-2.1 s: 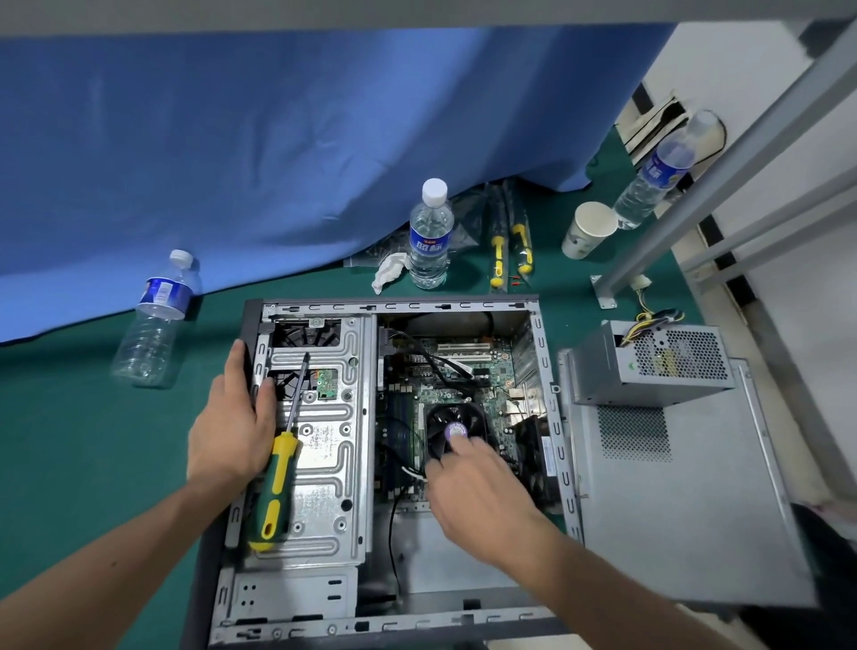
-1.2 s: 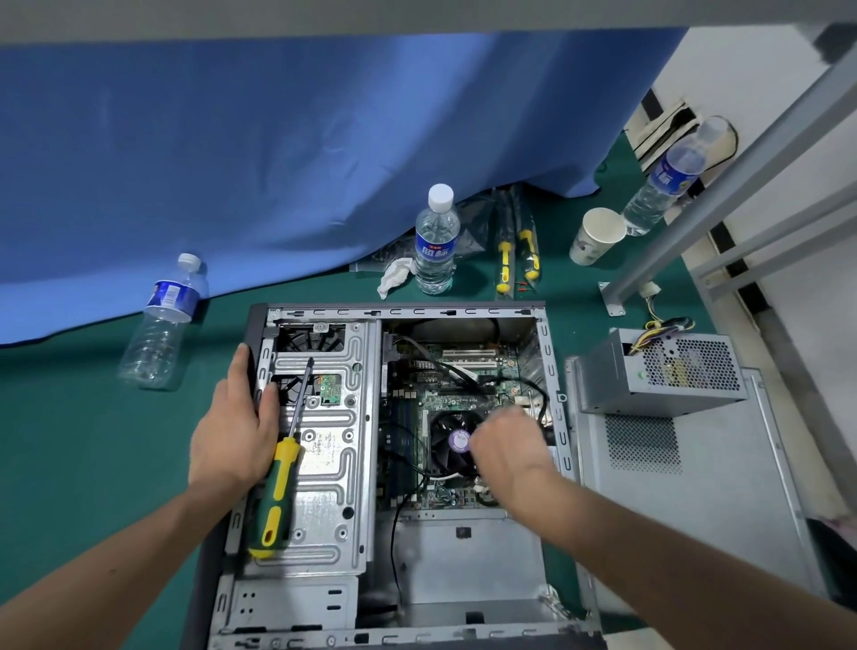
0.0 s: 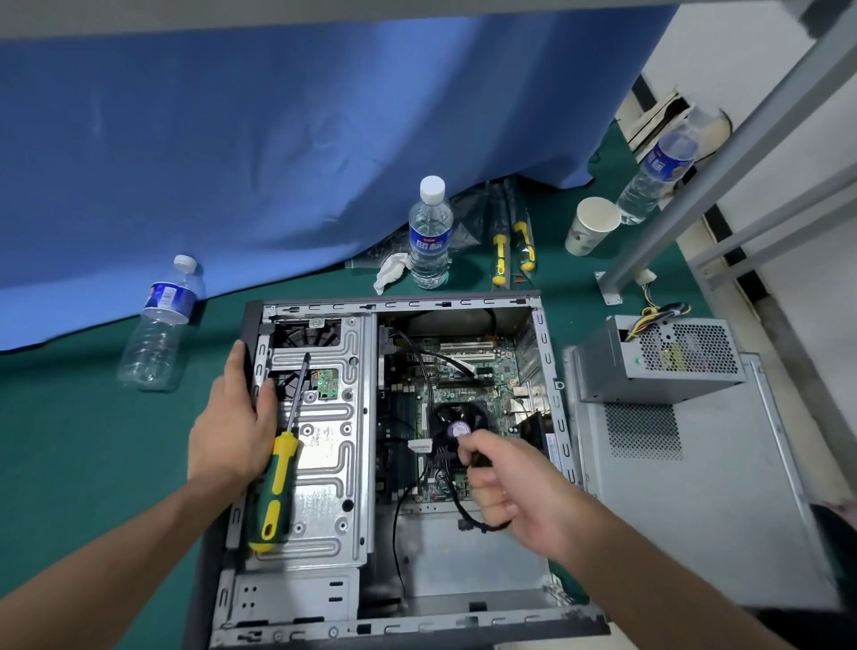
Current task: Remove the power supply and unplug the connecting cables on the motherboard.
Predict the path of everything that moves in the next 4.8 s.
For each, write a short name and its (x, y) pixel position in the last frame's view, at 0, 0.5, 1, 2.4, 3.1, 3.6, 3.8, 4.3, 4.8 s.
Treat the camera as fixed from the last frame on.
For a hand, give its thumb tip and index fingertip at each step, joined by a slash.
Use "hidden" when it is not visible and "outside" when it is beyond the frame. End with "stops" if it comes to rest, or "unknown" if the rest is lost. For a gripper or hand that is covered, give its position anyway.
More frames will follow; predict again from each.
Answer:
black multi-wire SATA power cable with white tag: (458, 501) (440, 400) (410, 387) (491, 376) (486, 362) (483, 357) (486, 359) (466, 482) (505, 477)
left hand: (266, 380)/(237, 342) (267, 379)/(238, 342) (266, 378)/(237, 341) (274, 335)/(244, 310) (278, 318)/(258, 293) (277, 317)/(258, 292) (276, 318)/(257, 293) (279, 317)/(258, 294) (288, 321)/(253, 292)
right hand: (461, 449)/(467, 459) (434, 404)/(440, 412) (400, 385)/(401, 387) (394, 331)/(394, 326) (384, 327)/(383, 347) (392, 325)/(393, 346) (390, 325)/(390, 339) (430, 408)/(434, 398) (449, 489)/(427, 474)

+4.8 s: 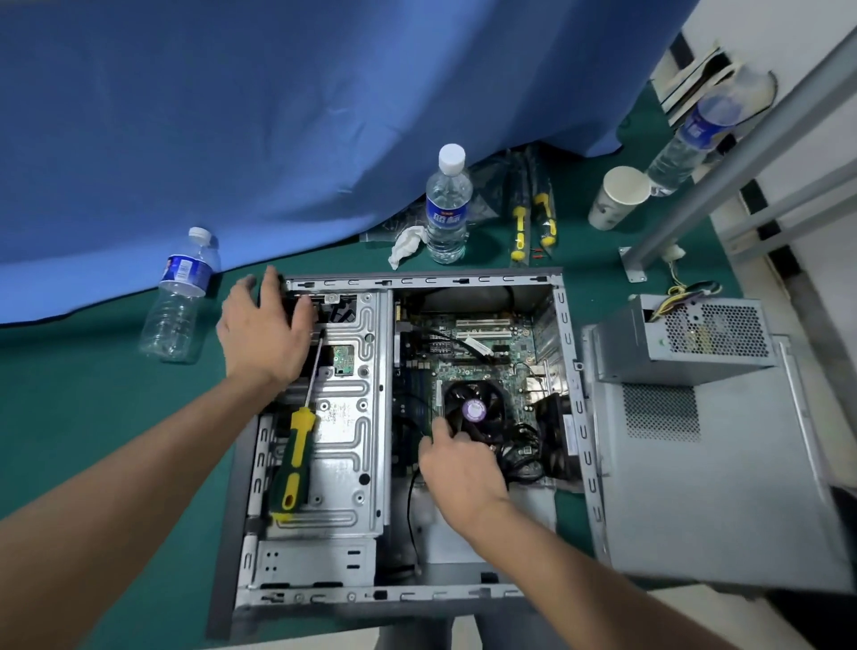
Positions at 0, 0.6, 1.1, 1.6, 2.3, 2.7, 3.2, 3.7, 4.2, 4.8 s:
black multi-wire SATA power cable with white tag: (520, 456) (479, 530) (440, 541) (442, 543) (452, 546) (462, 537) (465, 494) (460, 504) stops
left hand: (304, 297)/(268, 267) (376, 382)/(379, 340) stops
right hand: (463, 465)/(442, 450) (427, 455)/(429, 436) (408, 461)/(407, 463) (403, 451)/(392, 441) (415, 466)/(393, 429) (390, 436)/(383, 432) (415, 397)/(405, 405) (389, 395)/(382, 390) (382, 400)/(384, 399) (377, 402)/(391, 412)

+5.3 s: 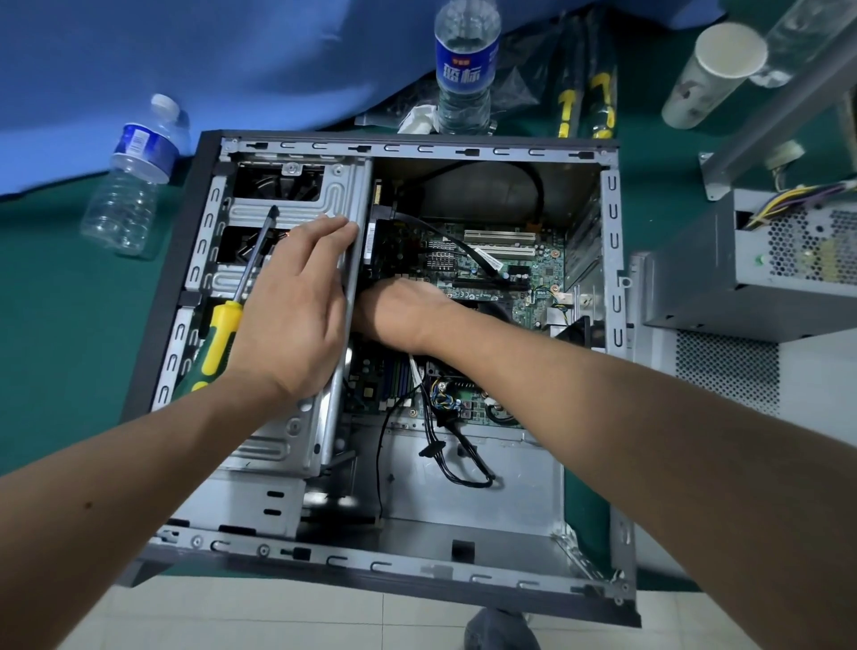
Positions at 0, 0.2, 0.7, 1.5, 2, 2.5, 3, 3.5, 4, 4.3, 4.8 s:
black multi-wire SATA power cable with white tag: (446, 456) (446, 455) (447, 453) (449, 455) (452, 454) (459, 495) (443, 463) (551, 303) (505, 158) (397, 151) (455, 154)
left hand: (331, 273)/(343, 224) (330, 274)/(342, 224) (332, 274)/(344, 224) (331, 275)/(343, 225) (332, 276)/(343, 225) (329, 275)/(343, 227) (336, 278)/(344, 226) (372, 238)/(370, 204) (409, 175)/(408, 200) (344, 166)/(381, 167) (339, 203)/(356, 182)
right hand: (348, 317)/(360, 331) (343, 321)/(355, 333) (343, 321)/(353, 328) (348, 326)/(357, 335) (355, 323)/(356, 331) (380, 364)/(365, 365) (435, 258)/(432, 245) (554, 69)/(567, 38) outside (402, 152)/outside (460, 114)/(503, 124)

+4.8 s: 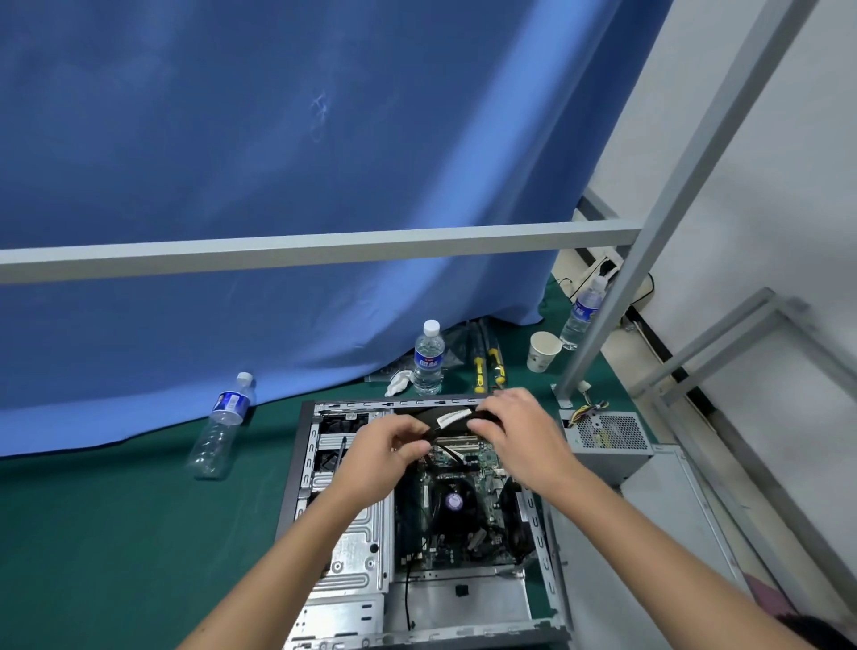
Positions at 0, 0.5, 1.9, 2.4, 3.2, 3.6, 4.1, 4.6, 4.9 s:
black multi-wire SATA power cable with white tag: (453, 421) (492, 462) (524, 399) (520, 411) stops
left hand: (424, 440)/(428, 434) (447, 486)/(442, 459) (395, 528)/(384, 422) (399, 528)/(385, 424) (374, 431)/(375, 399) (374, 440)/(379, 405) (380, 433)/(381, 407) stops
right hand: (461, 421)/(468, 417) (487, 483)/(490, 483) (532, 407)/(546, 389) (502, 436)/(515, 413) (503, 453)/(517, 422) (501, 454)/(514, 420) (502, 458)/(514, 420) (502, 464)/(514, 424) (489, 473)/(477, 428)

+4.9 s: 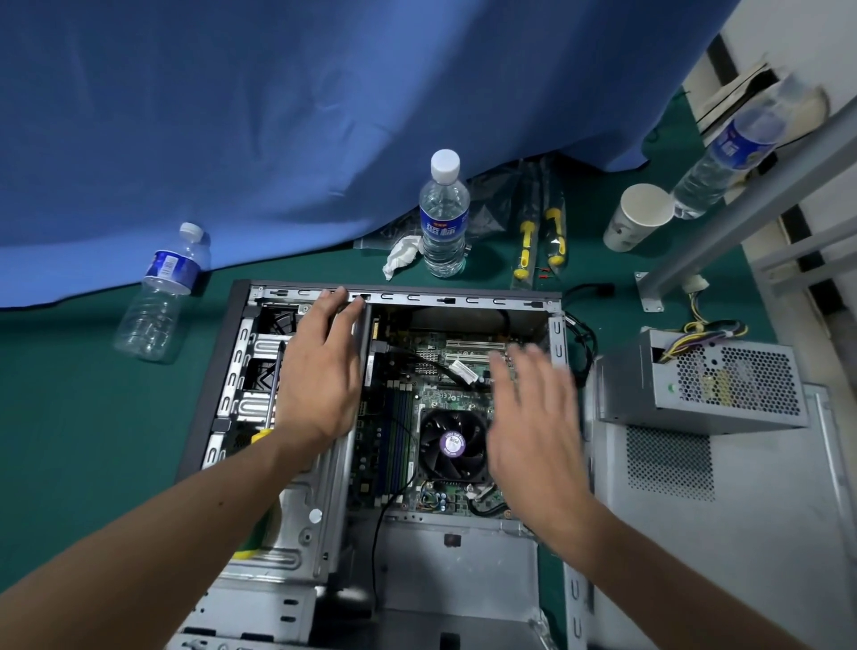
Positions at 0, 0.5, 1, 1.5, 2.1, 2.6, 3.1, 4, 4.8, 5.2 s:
black flat SATA data cable: (433, 363) (393, 349) (391, 348) (391, 348) (442, 368) (423, 365) (420, 369) (410, 370) (411, 368) (406, 364)
right hand: (509, 421)/(501, 352) (375, 353)/(383, 344) (380, 349)/(382, 342) (380, 358)/(379, 349) (461, 377)/(451, 365) (400, 384)/(427, 359) (415, 360)/(408, 348) (422, 366)/(414, 360) (417, 364)/(415, 361) (431, 368)/(417, 366)

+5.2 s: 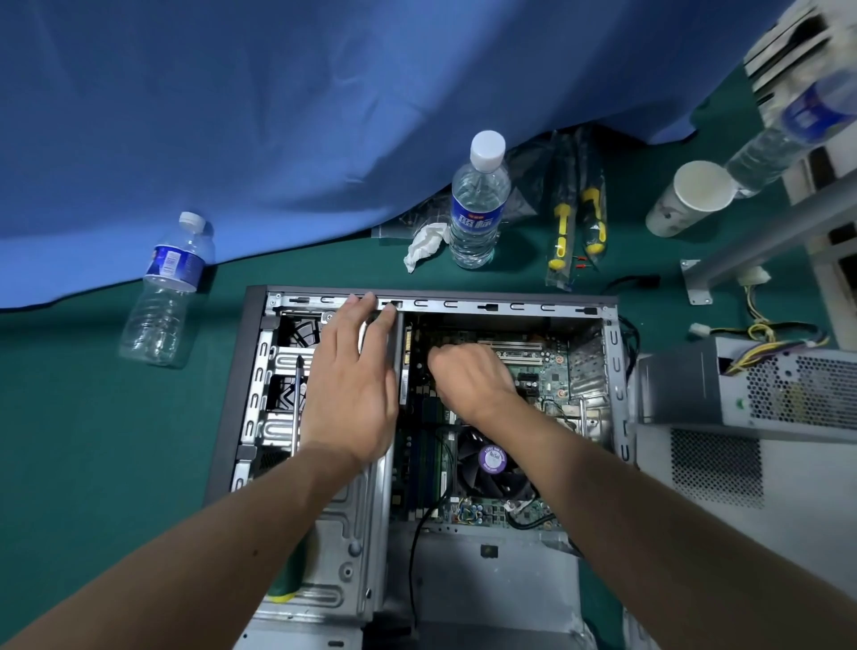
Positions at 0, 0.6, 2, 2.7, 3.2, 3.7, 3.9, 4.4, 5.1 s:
black flat SATA data cable: (433, 365) (446, 360) (662, 258) (623, 288) stops
left hand: (380, 362)/(379, 312) (379, 364)/(379, 312) (401, 355)/(385, 316) (399, 355)/(382, 317) (402, 356)/(381, 313) (403, 355)/(383, 313) (404, 355)/(384, 313) (407, 357)/(387, 313) (532, 495)/(538, 488)
right hand: (462, 372)/(447, 370) (439, 361)/(440, 344) (684, 269)/(680, 262) (579, 325)/(618, 291) (598, 327)/(616, 309) (598, 329)/(609, 316) (599, 329)/(611, 315) (597, 328)/(608, 320) (601, 327)/(616, 316)

